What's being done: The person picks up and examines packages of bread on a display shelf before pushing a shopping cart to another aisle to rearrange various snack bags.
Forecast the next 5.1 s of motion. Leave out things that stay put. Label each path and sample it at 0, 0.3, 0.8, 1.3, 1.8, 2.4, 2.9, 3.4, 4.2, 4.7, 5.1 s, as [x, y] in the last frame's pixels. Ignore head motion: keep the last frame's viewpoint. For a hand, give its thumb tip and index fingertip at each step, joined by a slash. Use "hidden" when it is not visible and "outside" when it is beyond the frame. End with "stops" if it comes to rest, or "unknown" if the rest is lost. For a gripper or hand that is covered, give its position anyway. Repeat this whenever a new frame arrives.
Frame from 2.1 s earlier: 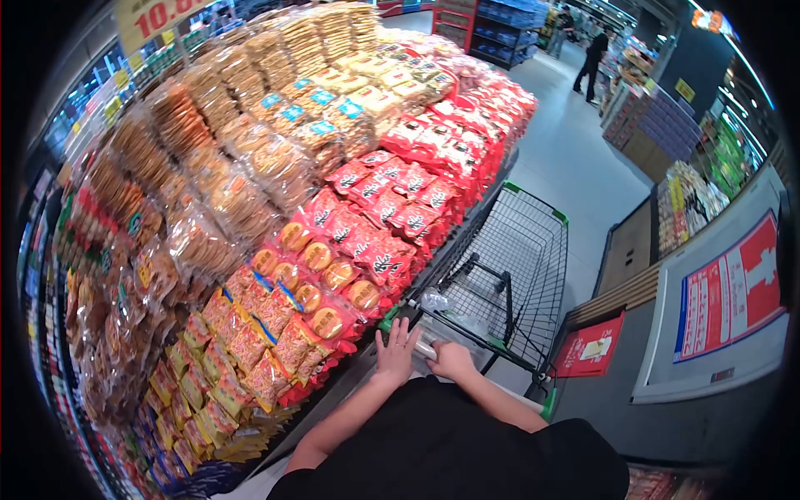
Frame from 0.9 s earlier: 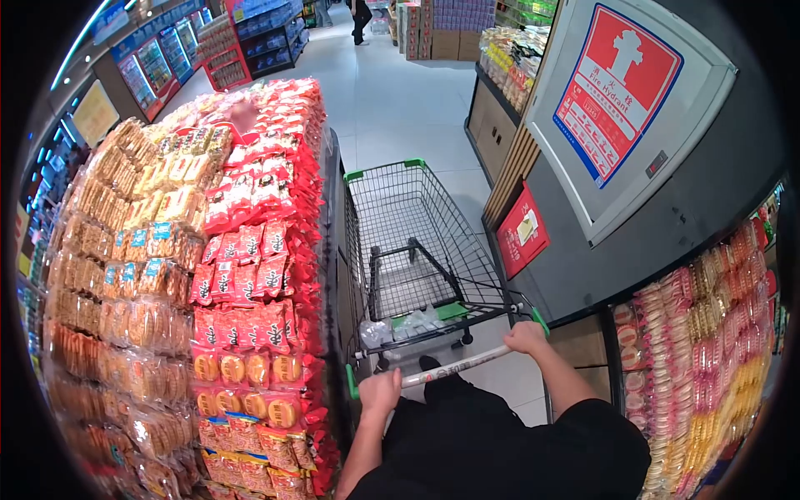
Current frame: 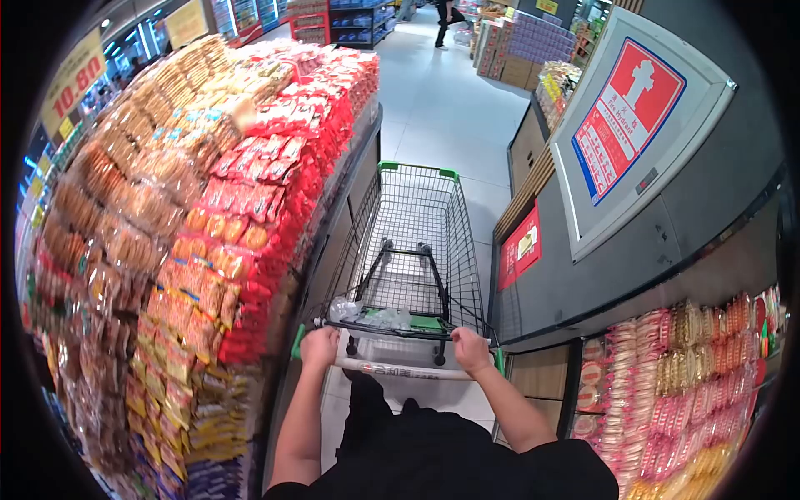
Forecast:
wire shopping cart with green trim: [410, 256] [415, 281] [421, 301] [422, 311] [412, 304] [401, 304] [407, 299] [406, 296] [398, 291] [395, 290] [385, 294]
left hand: [337, 333]/[333, 336] [336, 358]/[335, 353] [337, 380]/[331, 381] [328, 384]/[323, 387] [315, 376]/[311, 379] [308, 377]/[303, 381] [310, 377]/[306, 380] [310, 383]/[308, 361] [316, 368]/[312, 360] [311, 370]/[309, 364] [308, 373]/[304, 366]
right hand: [456, 338]/[455, 337] [463, 376]/[462, 347] [469, 388]/[466, 374] [467, 400]/[458, 387] [454, 401]/[444, 389] [449, 398]/[439, 387] [450, 394]/[440, 383] [450, 392]/[440, 380] [448, 384]/[439, 373] [446, 381]/[435, 369] [441, 382]/[434, 372]

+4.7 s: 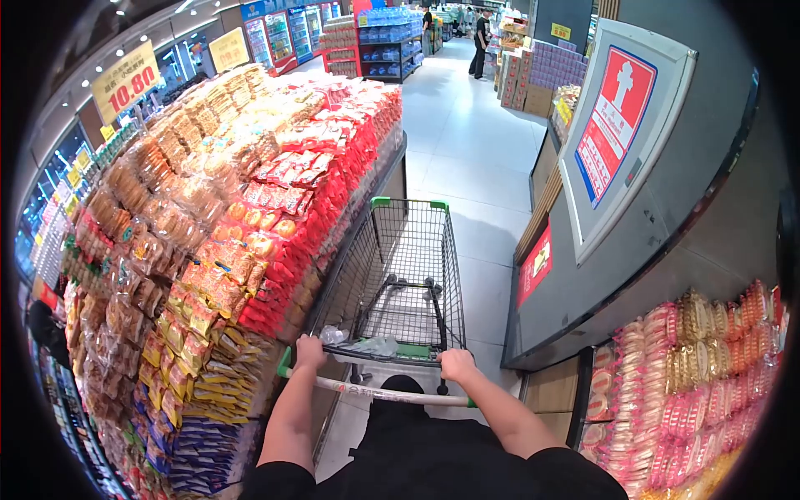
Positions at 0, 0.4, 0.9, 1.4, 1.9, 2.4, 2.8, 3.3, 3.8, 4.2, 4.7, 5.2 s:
wire shopping cart with green trim: [404, 284] [395, 286] [389, 286] [383, 289] [384, 288] [385, 288] [387, 287] [393, 284] [395, 286] [391, 284] [384, 284] [380, 285]

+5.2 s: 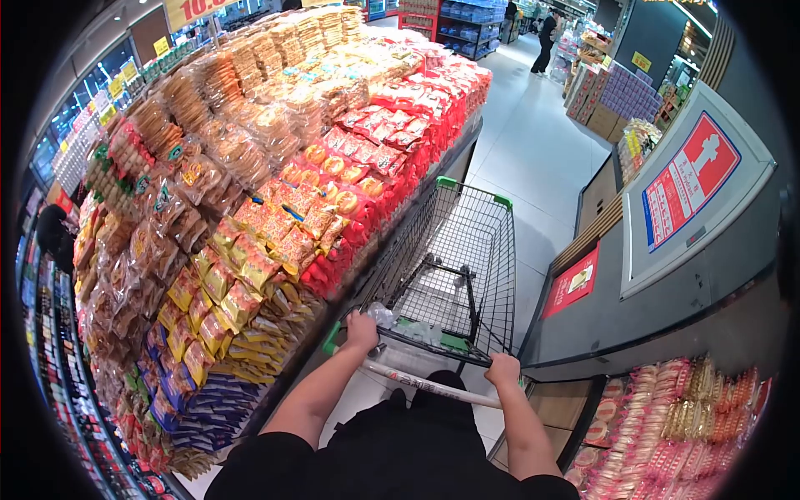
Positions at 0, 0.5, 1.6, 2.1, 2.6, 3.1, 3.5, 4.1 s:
wire shopping cart with green trim: [450, 269] [449, 271] [449, 282] [457, 286] [459, 286] [458, 286] [459, 284] [461, 280]
left hand: [372, 330]/[370, 327] [371, 333]/[368, 328] [381, 336]/[381, 332] [391, 345]/[391, 341] stops
right hand: [490, 371]/[492, 363] [488, 373]/[491, 365] [499, 368]/[502, 360] [511, 368]/[515, 362] stops

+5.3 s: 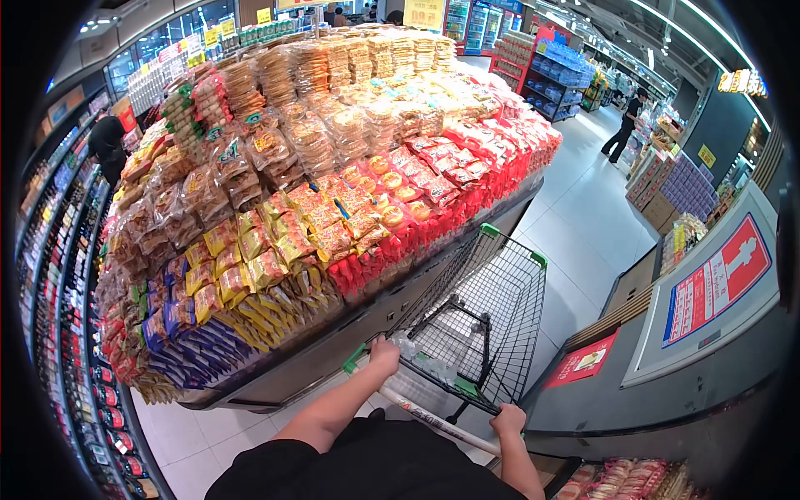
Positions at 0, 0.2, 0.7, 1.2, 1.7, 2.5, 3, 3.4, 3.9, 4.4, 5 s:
wire shopping cart with green trim: [476, 317] [477, 318] [475, 319] [476, 321] [478, 321] [479, 318] [479, 322] [485, 327] [457, 361] [439, 397] [483, 324]
left hand: [392, 360]/[392, 355] [392, 359]/[392, 355] [392, 359]/[393, 353] [396, 357]/[398, 351] [398, 355]/[400, 349] [400, 355]/[400, 350] [408, 365]/[414, 349] [426, 407]/[422, 392] [382, 462]/[383, 441] outside [227, 454]/[222, 446]
right hand: [494, 419]/[499, 414] [494, 419]/[499, 413] [495, 417]/[501, 412] [501, 414]/[506, 408] [503, 411]/[508, 406] [504, 412]/[509, 406] [505, 412]/[511, 406] [509, 412]/[514, 403] [496, 429]/[501, 409] [394, 424]/[410, 425] [317, 400]/[327, 393]

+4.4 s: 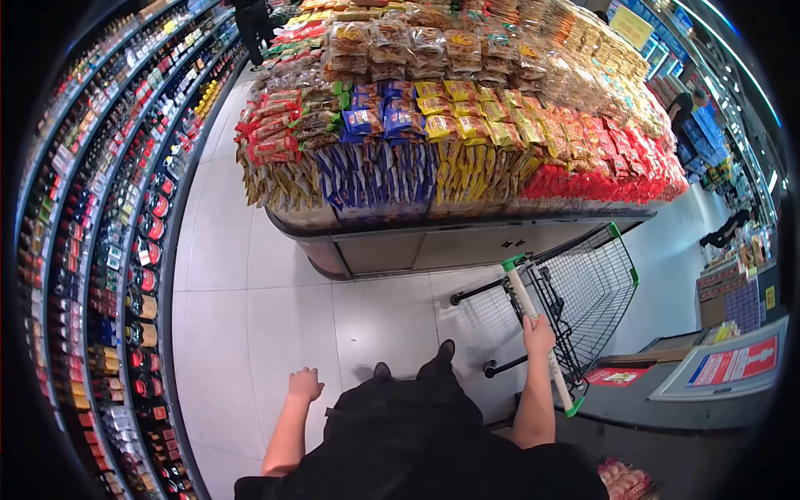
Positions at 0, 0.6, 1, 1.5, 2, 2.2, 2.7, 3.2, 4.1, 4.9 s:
wire shopping cart with green trim: [575, 306] [569, 284] stops
left hand: [322, 386]/[312, 374] [354, 281]/[352, 271] [379, 148]/[377, 140] [364, 135]/[366, 112] [362, 136]/[365, 111] [362, 136]/[366, 112] [362, 141]/[365, 114] [363, 147]/[365, 114] [363, 149]/[366, 118] [365, 148]/[367, 121]
right hand: [526, 316]/[535, 324] [514, 254]/[518, 254] [439, 101]/[440, 93] [404, 92]/[398, 88] [401, 87]/[399, 87] [402, 94]/[398, 93] [383, 105]/[391, 88] [382, 94]/[394, 86] [400, 138]/[392, 104] [355, 115]/[366, 104]

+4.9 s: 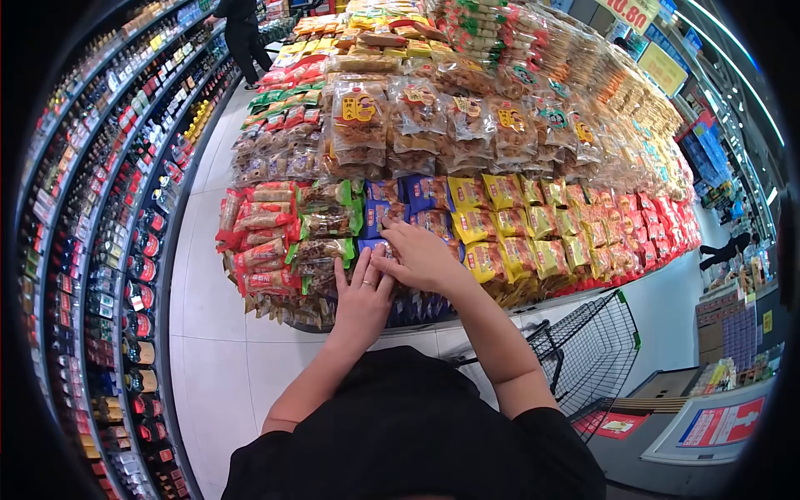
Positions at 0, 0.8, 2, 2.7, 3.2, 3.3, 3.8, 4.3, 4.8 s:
left hand: [388, 295]/[391, 262] [384, 297]/[388, 266] [382, 285]/[393, 258] [382, 280]/[390, 258] [385, 279]/[391, 257] [389, 284]/[395, 258] [444, 291]/[463, 257] [439, 279]/[456, 255] [446, 290]/[461, 257]
right hand: [376, 262]/[388, 229] [411, 271]/[421, 236] [435, 281]/[426, 247] [439, 269]/[429, 242] [430, 283]/[428, 247] [442, 282]/[440, 244] [470, 257]/[477, 240] [477, 254]/[484, 231] [511, 252]/[515, 239]

